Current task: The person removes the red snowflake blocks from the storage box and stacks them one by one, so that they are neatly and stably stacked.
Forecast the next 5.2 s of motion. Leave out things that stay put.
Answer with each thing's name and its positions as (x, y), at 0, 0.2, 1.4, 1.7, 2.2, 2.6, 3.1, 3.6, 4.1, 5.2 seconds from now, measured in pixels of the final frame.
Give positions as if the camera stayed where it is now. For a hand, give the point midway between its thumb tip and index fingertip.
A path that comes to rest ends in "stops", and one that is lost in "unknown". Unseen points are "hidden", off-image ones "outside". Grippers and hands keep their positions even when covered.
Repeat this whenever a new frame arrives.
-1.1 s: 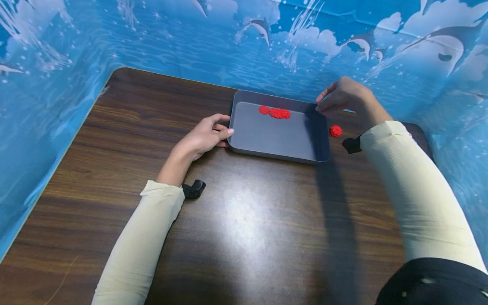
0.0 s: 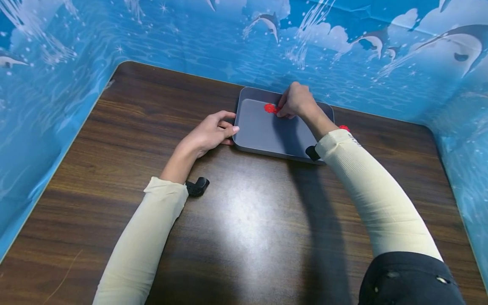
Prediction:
red snowflake block: (277, 110) (277, 110) (287, 108) (297, 106) (323, 103) (339, 110) (347, 124) (343, 130) stops
right hand: (272, 111) (272, 111) (282, 105) (292, 103) (320, 100) (336, 109) (345, 123) (343, 126) (345, 124) (315, 107)

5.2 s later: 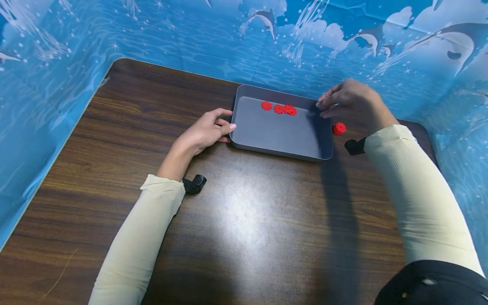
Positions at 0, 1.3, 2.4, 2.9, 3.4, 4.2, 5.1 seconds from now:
red snowflake block: (289, 109) (286, 112) (284, 114) (286, 113) (304, 107) (339, 115) (340, 126)
right hand: (311, 104) (281, 115) (280, 115) (282, 111) (300, 104) (336, 112) (340, 123)

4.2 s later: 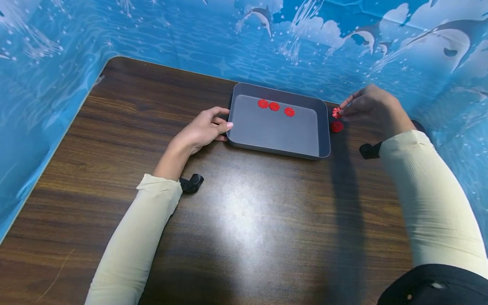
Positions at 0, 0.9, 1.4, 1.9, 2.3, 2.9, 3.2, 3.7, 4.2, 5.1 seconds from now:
red snowflake block: (336, 113) (337, 125) stops
right hand: (334, 110) (338, 121) (339, 119) (334, 112) unknown

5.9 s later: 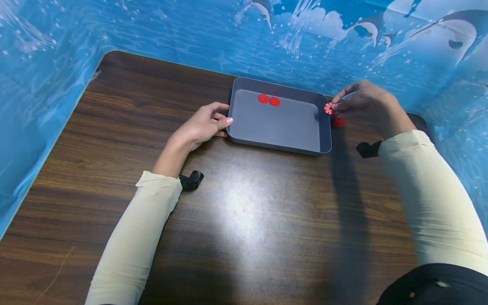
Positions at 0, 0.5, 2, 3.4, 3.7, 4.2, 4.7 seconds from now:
red snowflake block: (329, 108) (342, 115) (339, 120) stops
right hand: (326, 106) (340, 113) (335, 110) (267, 100) (266, 108) (268, 109) (275, 108)

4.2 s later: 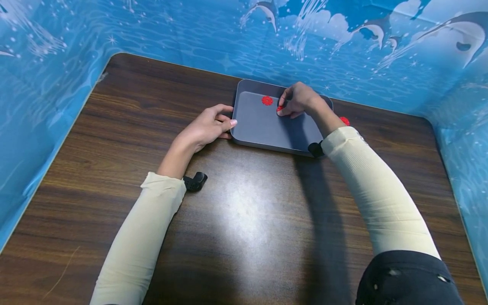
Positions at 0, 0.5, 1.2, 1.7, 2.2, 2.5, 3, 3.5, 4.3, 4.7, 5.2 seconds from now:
red snowflake block: (280, 108) (284, 111) (309, 105) (334, 106) (349, 115) (347, 119) (343, 121) stops
right hand: (273, 111) (279, 109) (302, 102) (329, 102) (346, 112) (345, 116) (345, 117) (338, 109) (291, 94) (264, 98) (262, 109)

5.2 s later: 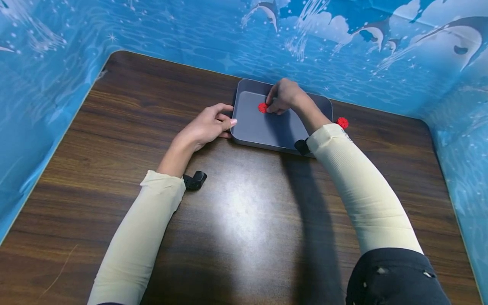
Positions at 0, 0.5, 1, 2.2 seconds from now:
red snowflake block: (263, 108) (263, 106) (280, 103) (347, 116)
right hand: (262, 109) (262, 106) (278, 101) (344, 115)

